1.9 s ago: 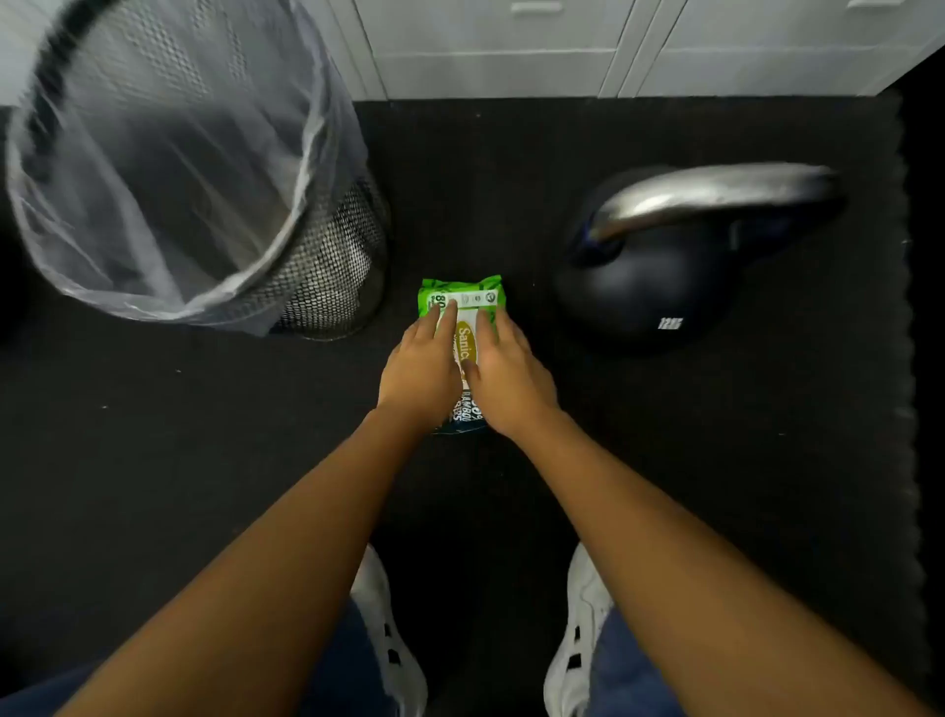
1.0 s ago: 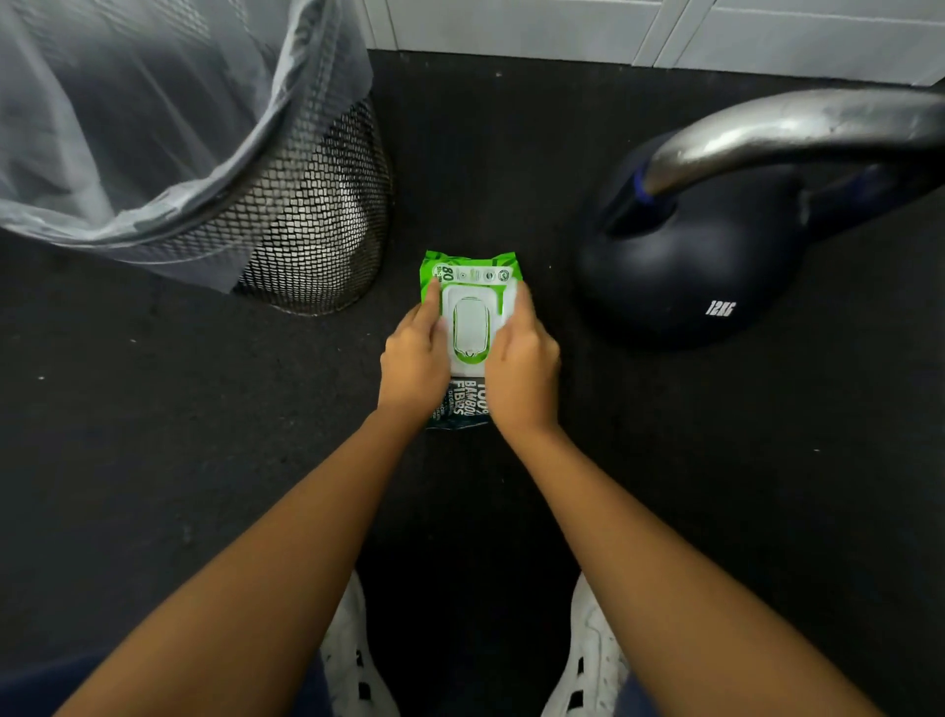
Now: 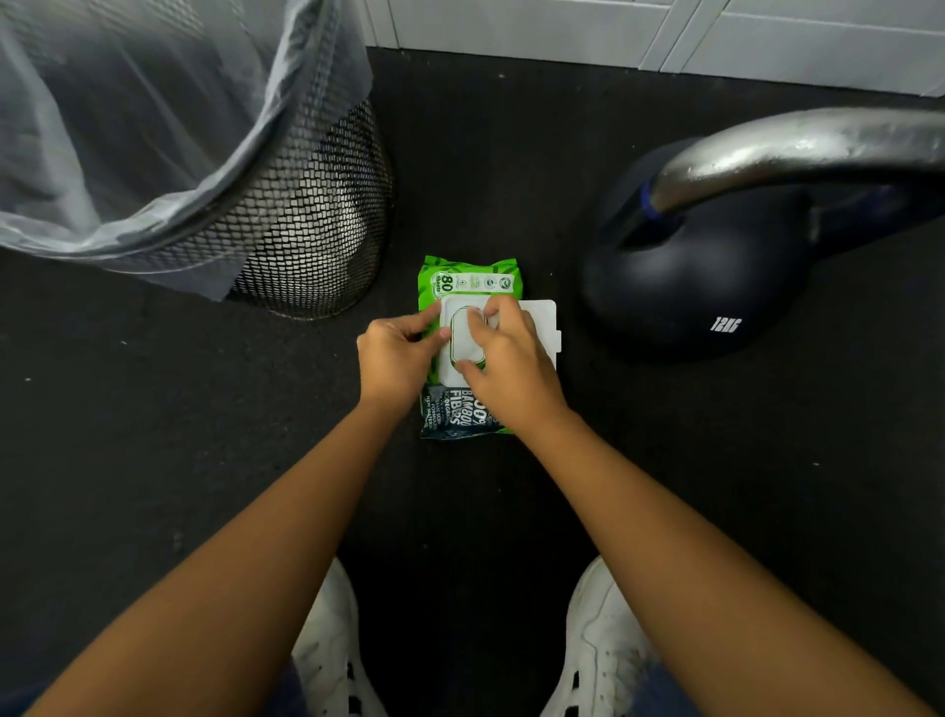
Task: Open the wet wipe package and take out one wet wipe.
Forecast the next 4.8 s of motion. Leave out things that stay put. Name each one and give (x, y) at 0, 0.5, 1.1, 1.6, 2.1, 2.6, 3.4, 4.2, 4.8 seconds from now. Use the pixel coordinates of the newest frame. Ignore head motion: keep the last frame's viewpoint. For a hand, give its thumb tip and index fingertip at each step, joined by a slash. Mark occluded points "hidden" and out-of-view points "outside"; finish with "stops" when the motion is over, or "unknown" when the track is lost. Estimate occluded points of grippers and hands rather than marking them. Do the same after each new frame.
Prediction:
white wet wipe: hidden hidden hidden hidden hidden hidden (511, 249) (570, 325) (507, 363)
left hand: (447, 328)/(433, 303) (447, 328)/(433, 301) (447, 328)/(434, 301) (447, 328)/(433, 301) (469, 307)/(457, 279) (462, 287)/(454, 294) (453, 305)/(467, 333) (467, 355)/(435, 324) (426, 326)/(421, 314)
right hand: (460, 358)/(473, 307) (474, 374)/(477, 359) (484, 367)/(474, 337) (482, 355)/(474, 365) (482, 271)/(481, 274) (464, 339)/(462, 320) (547, 243)/(550, 248) (583, 321)/(574, 307) (489, 372)/(476, 311)

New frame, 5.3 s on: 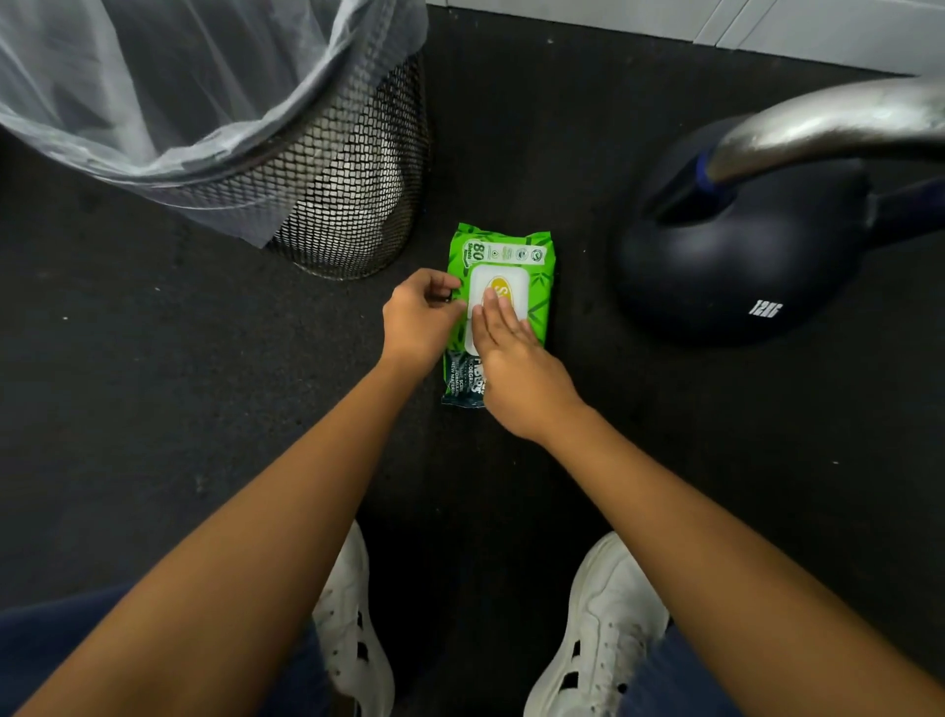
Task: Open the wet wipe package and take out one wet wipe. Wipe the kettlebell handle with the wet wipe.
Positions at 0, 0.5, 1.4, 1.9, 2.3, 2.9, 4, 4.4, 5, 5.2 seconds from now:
white wet wipe: (547, 305) (560, 268) outside (935, 111) outside outside (895, 140) outside (852, 120) (913, 156)
left hand: (460, 301)/(456, 285) (545, 230)/(562, 258) outside outside outside outside (858, 287)/(850, 214) (826, 310)/(842, 214) (787, 317)/(772, 262) (811, 300)/(821, 254)
right hand: (492, 375)/(478, 300) (592, 176)/(537, 190) outside outside outside outside outside (941, 140)/outside (802, 129)/(803, 97) outside

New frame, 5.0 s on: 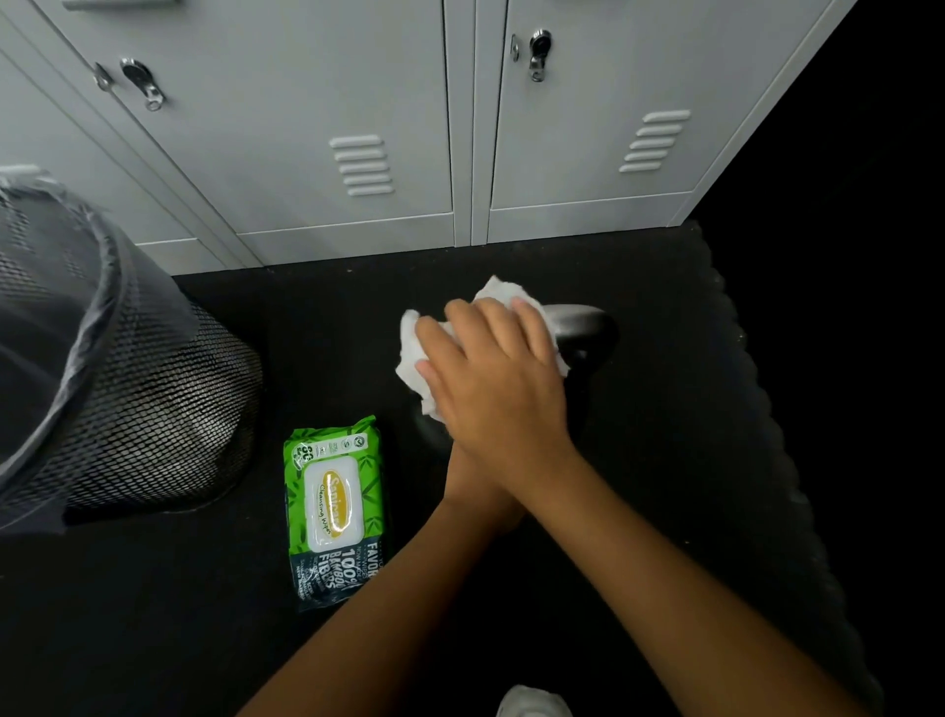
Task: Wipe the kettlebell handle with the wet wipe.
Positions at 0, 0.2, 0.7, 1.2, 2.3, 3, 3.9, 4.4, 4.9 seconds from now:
white wet wipe: (470, 337) (507, 355) (516, 404) (614, 354) (578, 348) (599, 362) (596, 334) (592, 361) (597, 342)
left hand: (547, 448)/(528, 405) (547, 436)/(547, 396) (544, 433)/(541, 435) (545, 397)/(538, 368) (546, 406)/(540, 370) (544, 404)/(535, 361) (546, 402)/(534, 352) stops
right hand: (433, 355)/(439, 328) (517, 346)/(524, 296) (450, 287)/(501, 324) (598, 313)/(607, 318) (605, 301)/(569, 318) (576, 290)/(549, 308) (651, 322)/(585, 297) (631, 332)/(580, 312) (607, 295)/(569, 297)

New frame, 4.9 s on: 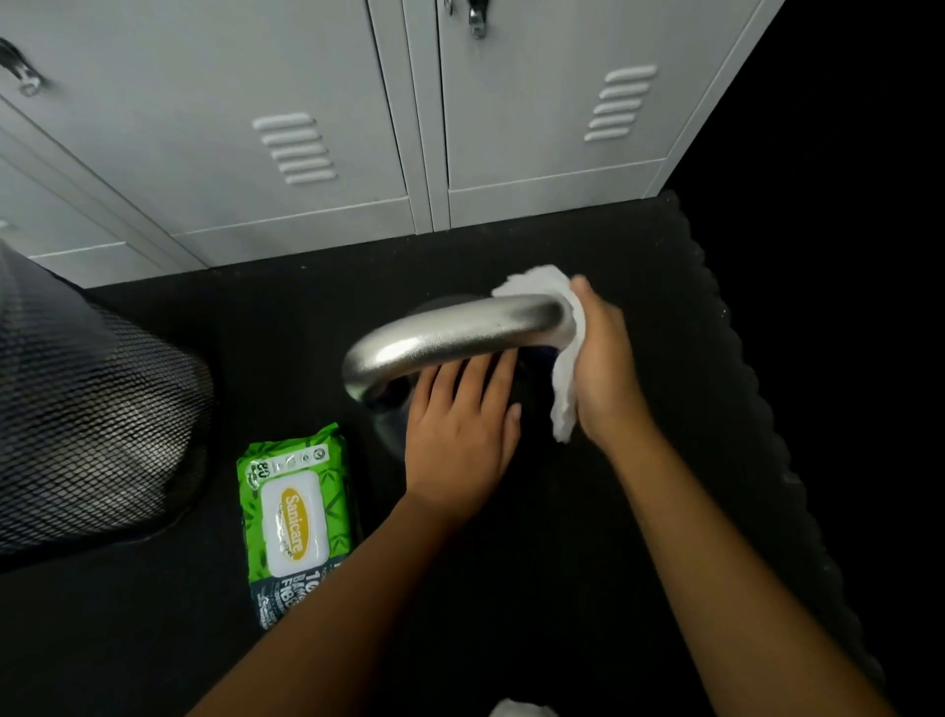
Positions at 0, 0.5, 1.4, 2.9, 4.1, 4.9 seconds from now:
white wet wipe: (563, 333) (512, 354) (433, 305) (396, 367) (493, 310) (567, 348)
left hand: (509, 396)/(499, 344) (510, 399)/(498, 356) (508, 405)/(496, 349) (507, 431)/(491, 413) (511, 400)/(499, 364) (505, 396)/(497, 363)
right hand: (570, 279)/(529, 284) (507, 262)/(509, 320) (447, 267)/(458, 312) (390, 267)/(414, 302) (517, 308)/(493, 300) (582, 326)/(552, 308)

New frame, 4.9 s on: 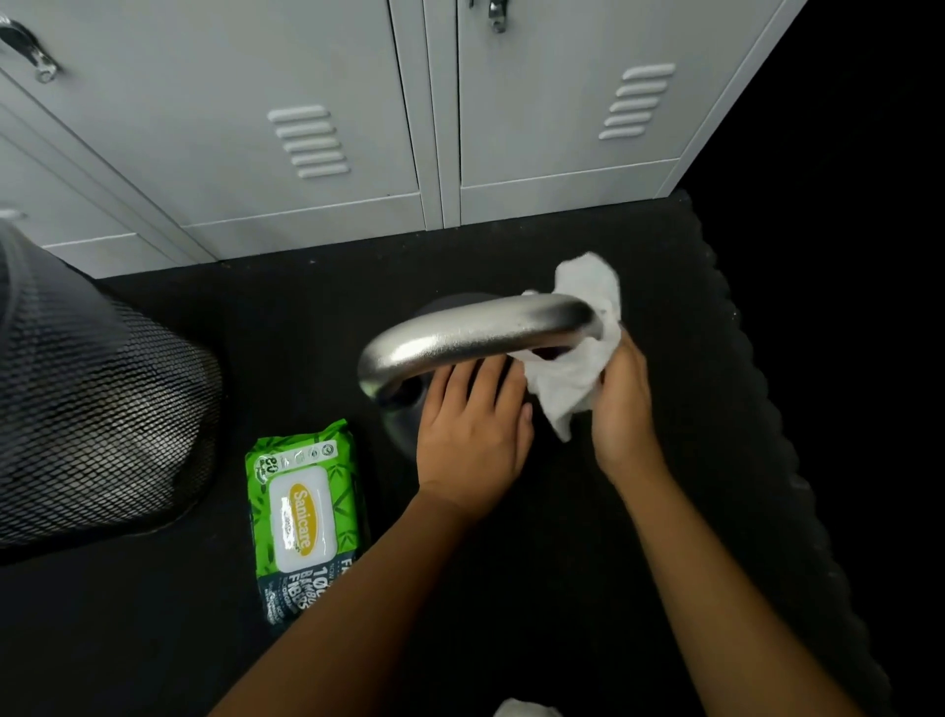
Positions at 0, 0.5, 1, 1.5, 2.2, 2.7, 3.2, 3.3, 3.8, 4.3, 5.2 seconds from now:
white wet wipe: (580, 347) (571, 341) (565, 346) (552, 347) (567, 330) (566, 341) (570, 352) (575, 351) (572, 352) (569, 356) (496, 351)
left hand: (517, 395)/(509, 361) (519, 396)/(509, 357) (515, 395)/(505, 353) (516, 396)/(509, 360) (517, 397)/(508, 361) (517, 397)/(507, 357) (518, 397)/(509, 354) (517, 397)/(505, 359) (519, 399)/(509, 360) (518, 398)/(507, 358) (564, 257)/(530, 319)
right hand: (596, 325)/(566, 307) (575, 262)/(548, 290) (560, 276)/(555, 299) (526, 267)/(532, 308) (590, 277)/(567, 293) (577, 278)/(563, 286) (568, 282)/(541, 300) (525, 282)/(530, 312) (542, 282)/(540, 305) (549, 288)/(549, 301) (457, 388)/(457, 379)

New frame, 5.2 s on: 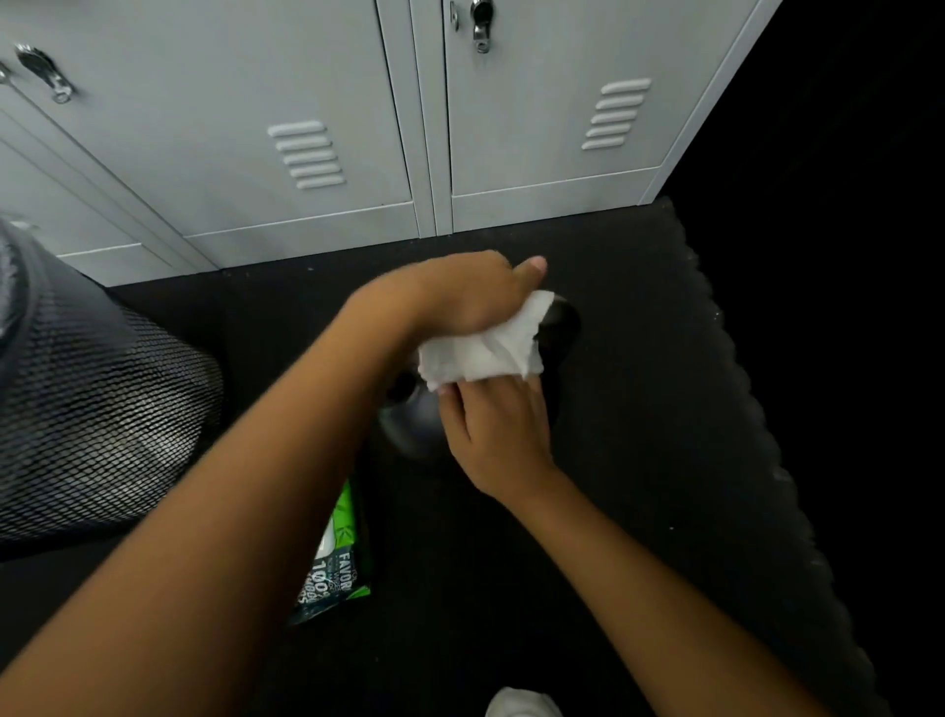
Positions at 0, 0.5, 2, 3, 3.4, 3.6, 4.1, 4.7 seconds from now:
white wet wipe: (484, 347) (439, 304) (399, 339) (423, 334) (404, 372) (386, 391) (390, 378) (377, 389)
left hand: (545, 258)/(516, 317) (473, 335)/(458, 303) (378, 340)/(418, 324) (409, 347)/(435, 304) (389, 311)/(410, 336) (383, 339)/(404, 329) (355, 339)/(392, 337) (335, 381)/(370, 339)
right hand: (448, 384)/(449, 376) (437, 389)/(449, 346) (444, 386)/(443, 360) stops

